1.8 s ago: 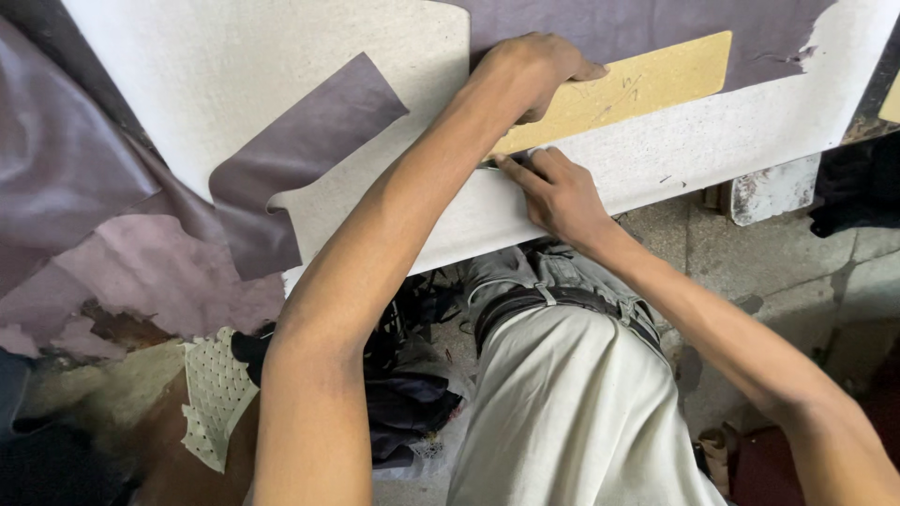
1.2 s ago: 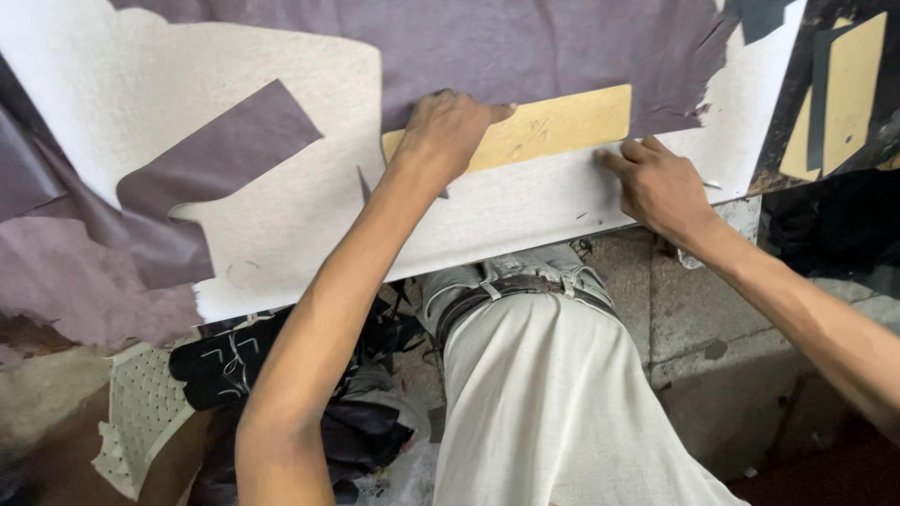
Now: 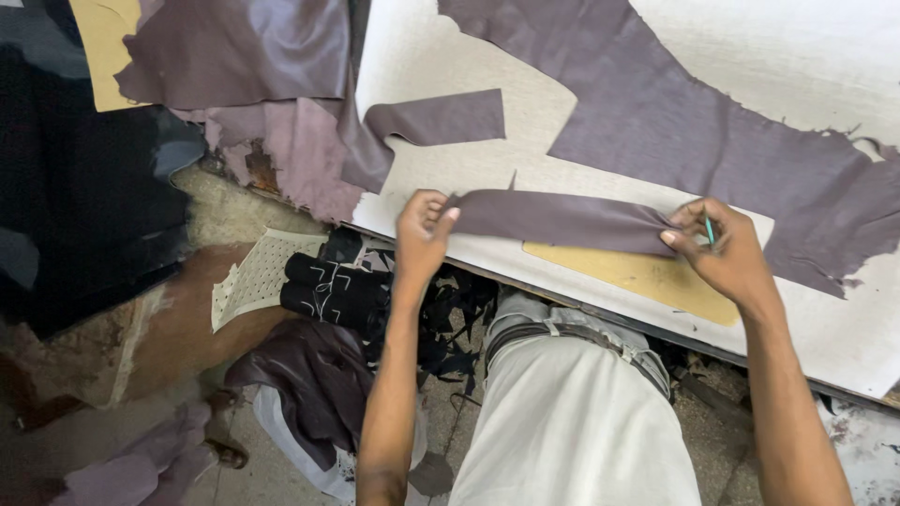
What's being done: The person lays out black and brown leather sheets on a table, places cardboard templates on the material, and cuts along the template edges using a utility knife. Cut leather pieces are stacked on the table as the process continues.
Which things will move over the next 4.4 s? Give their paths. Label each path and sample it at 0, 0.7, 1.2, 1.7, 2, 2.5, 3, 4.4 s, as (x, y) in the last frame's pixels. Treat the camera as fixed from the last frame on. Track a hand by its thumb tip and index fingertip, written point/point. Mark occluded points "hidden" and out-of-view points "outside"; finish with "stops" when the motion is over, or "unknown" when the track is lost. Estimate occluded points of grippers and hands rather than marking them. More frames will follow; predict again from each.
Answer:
long yellow cardboard template: (633, 278) (635, 267) (650, 258) (706, 177) (706, 177) (706, 177) (712, 244) (734, 250)
teal utility knife: (709, 229) (650, 241) (677, 243) (898, 285) (860, 263) (881, 325) (879, 345) (883, 309)
ragged brown leather hide: (661, 112) (661, 112) (661, 112) (661, 112) (653, 77) (672, 153) (670, 151) (648, 172)
brown leather strip: (562, 221) (424, 136) stops
left hand: (455, 210)/(451, 204) (436, 198)/(437, 189) (516, 220)/(513, 207) (584, 280)/(585, 264) (551, 150)/(536, 147) (569, 216)/(562, 214) (606, 249)/(609, 217) (804, 338)/(824, 284)
right hand: (660, 233)/(672, 219) (618, 262)/(646, 224) (656, 253)/(670, 230) (882, 262)/(876, 278) (807, 257)/(830, 272) (851, 313)/(862, 326) (869, 332)/(871, 317) (851, 297)/(861, 309)

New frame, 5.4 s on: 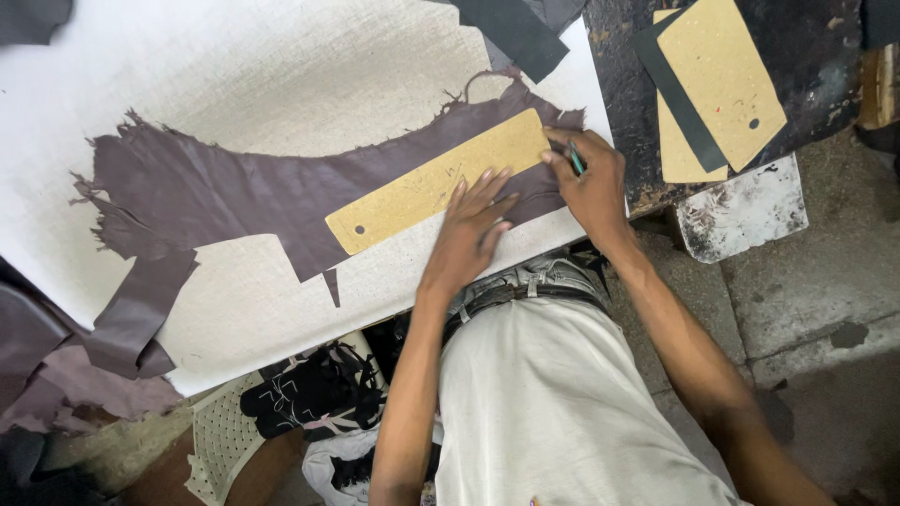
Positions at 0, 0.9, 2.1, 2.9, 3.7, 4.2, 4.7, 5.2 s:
long yellow cardboard template: (439, 181) (443, 177) (479, 166) (447, 187) (448, 180) (472, 177) stops
teal utility knife: (574, 159) (576, 156) (412, 180) (594, 135) (601, 155) (383, 255) (372, 251) (408, 265)
small ragged brown leather scrap: hidden hidden hidden hidden (580, 150) (590, 194) stops
left hand: (499, 223)/(510, 196) (370, 249)/(356, 233) (476, 254)/(441, 209) (519, 211)/(500, 147) (510, 207)/(523, 145) (391, 190)/(438, 164) unknown
right hand: (548, 155)/(546, 130) (551, 158)/(555, 138) (391, 211)/(366, 190) (591, 132)/(583, 112) (619, 177)/(602, 160) (386, 254)/(375, 234) (370, 241)/(361, 225) (413, 277)/(384, 255)

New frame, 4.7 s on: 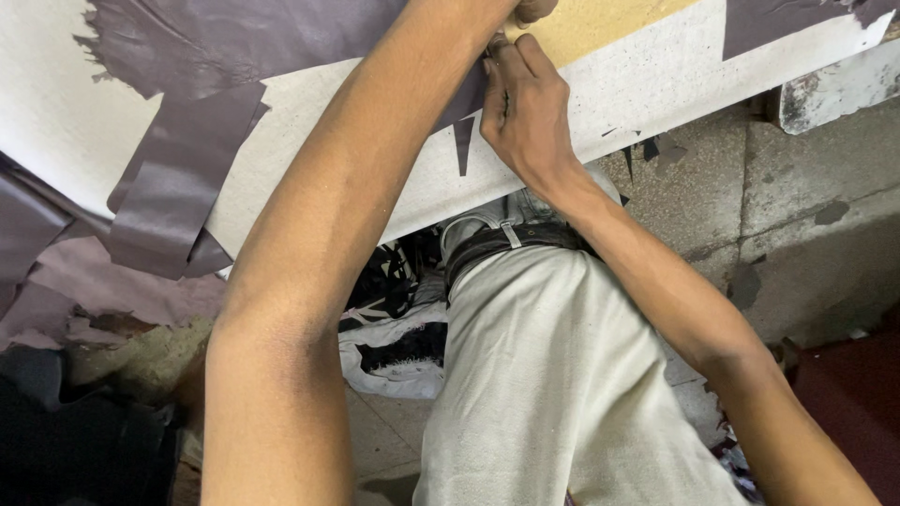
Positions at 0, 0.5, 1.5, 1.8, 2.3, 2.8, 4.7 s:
long yellow cardboard template: outside outside (653, 55) (676, 30) (676, 30) (684, 35) (572, 27)
teal utility knife: (502, 87) (550, 110) outside outside outside (591, 26) outside
ragged brown leather hide: (288, 28) (288, 28) (288, 28) (288, 28) (288, 28) (288, 28) outside
brown leather strip: hidden hidden outside outside (405, 121) (185, 138) (127, 194)
right hand: (501, 72)/(491, 44) (551, 127)/(520, 93) outside outside (489, 22)/outside (574, 81)/(570, 11) outside

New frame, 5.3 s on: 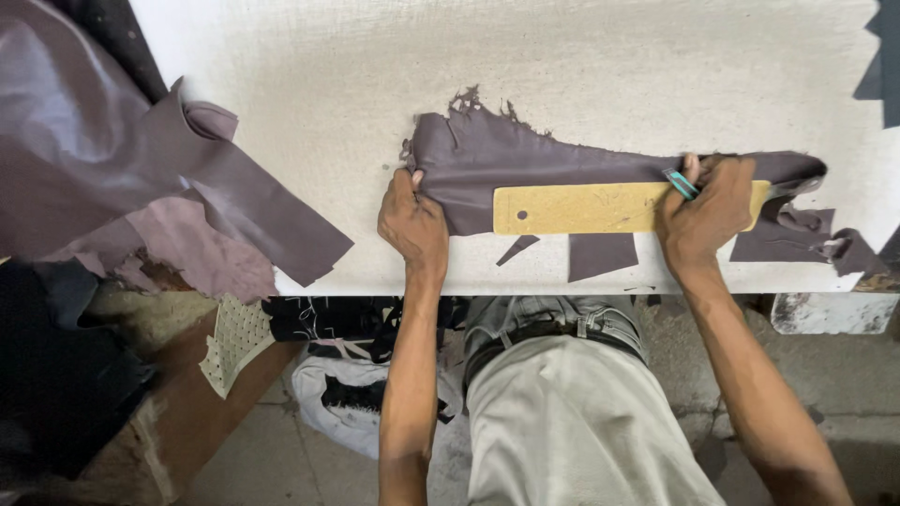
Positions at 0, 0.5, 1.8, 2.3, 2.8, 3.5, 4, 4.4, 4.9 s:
long yellow cardboard template: (630, 208) (630, 208) hidden (594, 211) (544, 191) (519, 185) (515, 186) (505, 193) (504, 193)
teal utility knife: (682, 184) (674, 170) hidden (738, 211) (703, 177) (687, 169) (680, 174) (679, 199) (675, 203)
ragged brown leather hide: (570, 171) (538, 169) (527, 171) (527, 159) (499, 152) (479, 147) (476, 144) (479, 152) (479, 152)
left hand: (413, 186)/(414, 182) (393, 166)/(386, 183) (412, 179)/(367, 152) (397, 201)/(387, 214) (418, 174)/(386, 154) (358, 179)/(342, 175) (379, 218)/(368, 221) (417, 223)/(411, 205) (403, 221)/(402, 212)

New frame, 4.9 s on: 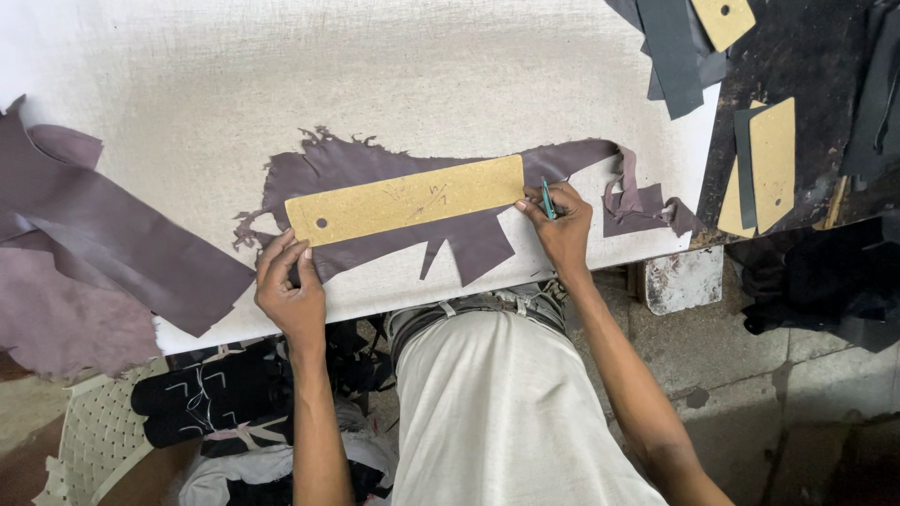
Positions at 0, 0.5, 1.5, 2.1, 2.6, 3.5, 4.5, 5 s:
long yellow cardboard template: (406, 200) (422, 197) (409, 203) (411, 204) (410, 196) (425, 192) stops
teal utility knife: (548, 202) (373, 200) (555, 173) (515, 245) (581, 184) (443, 293) (349, 257) (494, 229)
left hand: (308, 252)/(306, 242) (420, 265)/(376, 219) (417, 258)/(392, 199) (489, 240)/(498, 185) (387, 226)/(341, 191) (383, 183)/(359, 170) (407, 193)/(389, 182) (387, 187)/(372, 178)
right hand: (519, 206)/(525, 196) (399, 214)/(367, 183) (563, 182)/(552, 160) (515, 246)/(514, 225) (589, 190)/(582, 174) (453, 310)/(445, 294) (361, 279)/(339, 256) (372, 259)/(347, 243)

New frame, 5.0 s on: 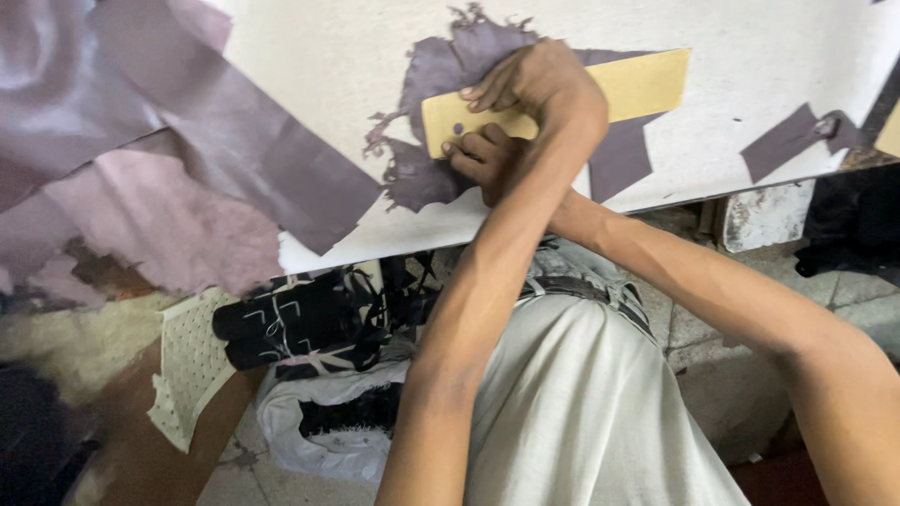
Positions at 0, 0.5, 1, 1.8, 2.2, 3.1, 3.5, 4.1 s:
long yellow cardboard template: (557, 101) (531, 103) (547, 158) (346, 19) (210, 67) (307, 207) stops
teal utility knife: (622, 143) (769, 116) (658, 43) outside outside (685, 154) (752, 159) (761, 179)
ragged brown leather hide: (485, 59) (485, 59) (485, 59) (485, 59) (469, 51) (639, 157) (719, 147) (719, 165)
brown leather strip: hidden hidden (491, 103) (275, 126) stops
small ragged brown leather scrap: (841, 131) (841, 131) (841, 131) (841, 131) (841, 131) (841, 131) (841, 131) (818, 146)
left hand: (500, 93)/(484, 81) (469, 111)/(466, 82) (485, 191)/(502, 157) (353, 141)/(349, 137) (294, 143)/(230, 151) (596, 184)/(588, 167) (718, 187)/(737, 145) (729, 189)/(753, 166)
right hand: (481, 176)/(457, 157) (729, 130)/(706, 102) (627, 75)/(646, 68) outside (512, 31)/outside (689, 169)/(682, 155) (736, 179)/(767, 133) (736, 201)/(742, 176)

